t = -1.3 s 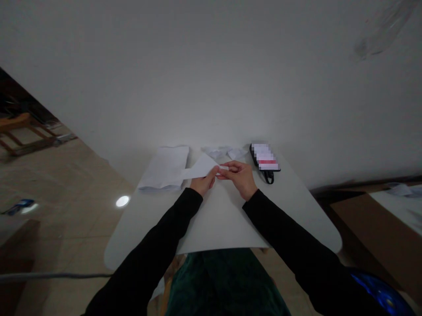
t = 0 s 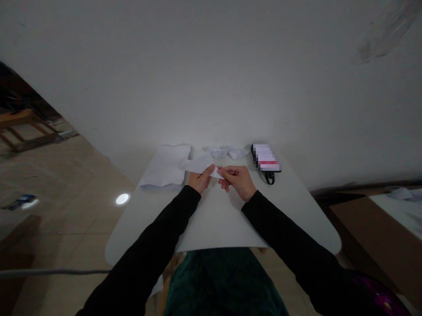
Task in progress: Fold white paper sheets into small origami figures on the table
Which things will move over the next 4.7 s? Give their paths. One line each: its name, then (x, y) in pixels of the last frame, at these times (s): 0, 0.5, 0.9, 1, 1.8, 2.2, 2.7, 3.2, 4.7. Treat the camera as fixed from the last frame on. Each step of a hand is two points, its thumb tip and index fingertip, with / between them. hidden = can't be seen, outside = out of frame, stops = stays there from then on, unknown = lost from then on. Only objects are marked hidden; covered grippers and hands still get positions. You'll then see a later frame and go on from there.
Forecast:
folded white origami paper: (203, 165) (204, 162) (206, 161) (208, 162) (218, 159) (219, 160) (220, 159) (220, 162) (222, 163)
left hand: (215, 164)/(219, 171) (221, 166)/(215, 178) (220, 167)/(214, 179) (221, 168)/(216, 182) (205, 157)/(202, 158) (207, 159)/(206, 157) (207, 160)/(207, 159) (210, 161)/(208, 160) (215, 166)/(216, 173)
right hand: (218, 172)/(217, 175) (218, 172)/(221, 172) (220, 170)/(220, 168) (219, 170)/(219, 170) (226, 163)/(226, 165) (226, 163)/(225, 168) (227, 162)/(226, 166) (228, 161)/(225, 160) (231, 161)/(228, 161)

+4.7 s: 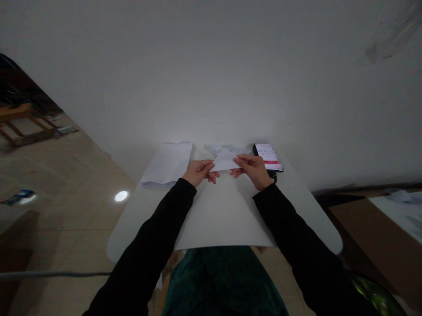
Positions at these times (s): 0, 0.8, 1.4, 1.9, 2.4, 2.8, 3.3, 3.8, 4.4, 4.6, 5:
folded white origami paper: (225, 162) (221, 160) (216, 163) (216, 163) (220, 166) (225, 169) (225, 169) (221, 163) (219, 157) (223, 163) (223, 168)
left hand: (218, 164)/(218, 171) (212, 159)/(202, 142) (219, 164)/(217, 152) (221, 164)/(216, 151) (224, 168)/(221, 156) (229, 176)/(226, 161) (217, 167)/(224, 161) (214, 160)/(206, 162) (220, 163)/(207, 153) (225, 170)/(216, 161) (222, 167)/(221, 165)
right hand: (234, 159)/(231, 160) (229, 162)/(227, 165) (224, 164)/(222, 171) (222, 167)/(221, 165) (222, 169)/(222, 167) (224, 174)/(225, 175) (230, 166)/(226, 162) (227, 166)/(224, 159) (230, 168)/(228, 161) (232, 160)/(234, 154) (228, 163)/(228, 162)

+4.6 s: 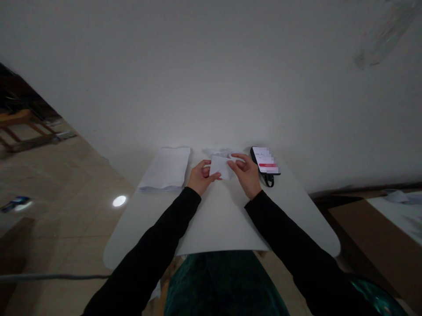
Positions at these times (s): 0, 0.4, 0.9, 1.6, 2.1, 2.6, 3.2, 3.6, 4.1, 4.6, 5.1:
folded white origami paper: (220, 167) (221, 172) (223, 177) (223, 186) (219, 175) (218, 173) (222, 166) (217, 175) (219, 180) (222, 185) (226, 180)
left hand: (223, 174)/(214, 165) (220, 171)/(219, 169) (220, 172)/(221, 172) (223, 180)/(220, 182) (221, 172)/(218, 179) (219, 169)/(217, 171) (227, 176)/(222, 164) (221, 175)/(216, 171) (225, 180)/(219, 179) (224, 175)/(224, 181) (223, 172)/(226, 173)
right hand: (229, 164)/(232, 158) (226, 167)/(225, 166) (226, 167)/(225, 168) (223, 172)/(224, 172) (220, 170)/(219, 170) (219, 171)/(218, 177) (232, 163)/(228, 166) (223, 169)/(221, 173) (222, 171)/(222, 171) (224, 170)/(224, 171) (229, 165)/(230, 166)

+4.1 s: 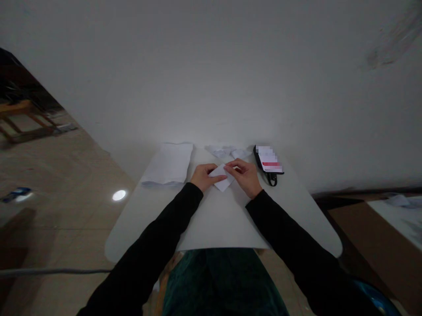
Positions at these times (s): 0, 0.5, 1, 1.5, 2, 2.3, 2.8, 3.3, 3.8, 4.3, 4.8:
folded white origami paper: (222, 177) (225, 182) (229, 177) (229, 175) (224, 169) (224, 162) (224, 166) (215, 190) (215, 216) stops
left hand: (228, 177)/(222, 176) (228, 173)/(226, 178) (226, 170)/(229, 170) (232, 176)/(228, 176) (217, 159)/(219, 169) (226, 167)/(223, 166) (228, 168)/(221, 171) (212, 195)/(211, 178) (212, 232)/(217, 226) (208, 227)/(212, 223) (204, 216)/(206, 215)
right hand: (226, 168)/(226, 168) (227, 167)/(227, 168) (233, 162)/(234, 163) (234, 161)/(236, 161) (230, 163)/(231, 172) (233, 161)/(231, 170) (226, 167)/(226, 168) (219, 193)/(220, 195) (221, 235)/(217, 214) (222, 219)/(219, 219) (224, 213)/(220, 215)

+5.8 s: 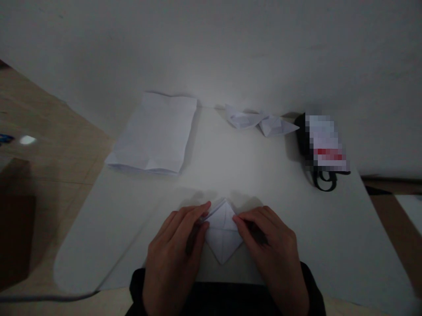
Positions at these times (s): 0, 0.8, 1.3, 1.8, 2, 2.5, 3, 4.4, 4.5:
left hand: (205, 225)/(210, 207) (202, 229)/(216, 217) (204, 246)/(220, 234) (204, 261)/(210, 236) (214, 269)/(221, 240) (220, 269)/(230, 245) (221, 264)/(235, 236) (222, 263)/(231, 233) (224, 262)/(231, 234)
right hand: (239, 221)/(236, 224) (238, 220)/(235, 223) (237, 218)/(234, 218) (236, 220)/(228, 209) (236, 220)/(227, 210) (236, 220)/(229, 213) (263, 253)/(251, 239) (263, 252)/(248, 228) (257, 251)/(242, 227)

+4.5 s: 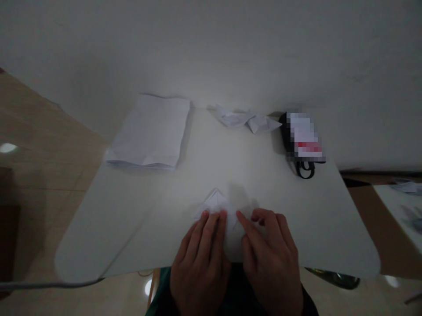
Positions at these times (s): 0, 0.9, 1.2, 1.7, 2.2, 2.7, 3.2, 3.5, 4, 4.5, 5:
folded white origami paper: (217, 210) (216, 218) (220, 228) (212, 238) (212, 272) (221, 245) (218, 233) (216, 244) (214, 229) stops
left hand: (219, 244)/(225, 219) (198, 245)/(193, 216) (223, 252)/(220, 219) (197, 261)/(204, 245) (194, 274)/(203, 278) (226, 235)/(224, 206) (213, 267)/(219, 240) (202, 262)/(213, 251) (205, 242)/(205, 243) (203, 232)/(197, 227) (208, 237)/(213, 223)
right hand: (247, 231)/(234, 212) (234, 225)/(217, 208) (234, 225)/(217, 209) (234, 242)/(216, 223) (221, 304)/(213, 259) (259, 251)/(246, 234) (233, 262)/(225, 238) (233, 260)/(224, 246) (232, 237)/(229, 241) (227, 229)/(232, 237) (229, 228)/(231, 236)

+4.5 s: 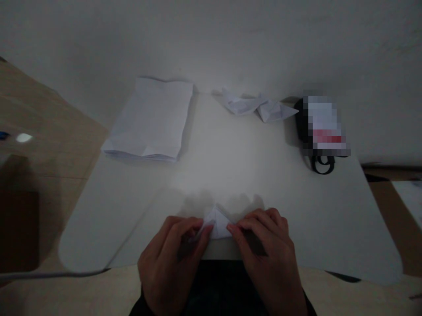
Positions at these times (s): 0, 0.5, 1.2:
left hand: (206, 228)/(199, 223) (211, 234)/(217, 220) (213, 232)/(224, 221)
right hand: (232, 226)/(236, 236) (233, 225)/(235, 235) (234, 224)/(233, 226)

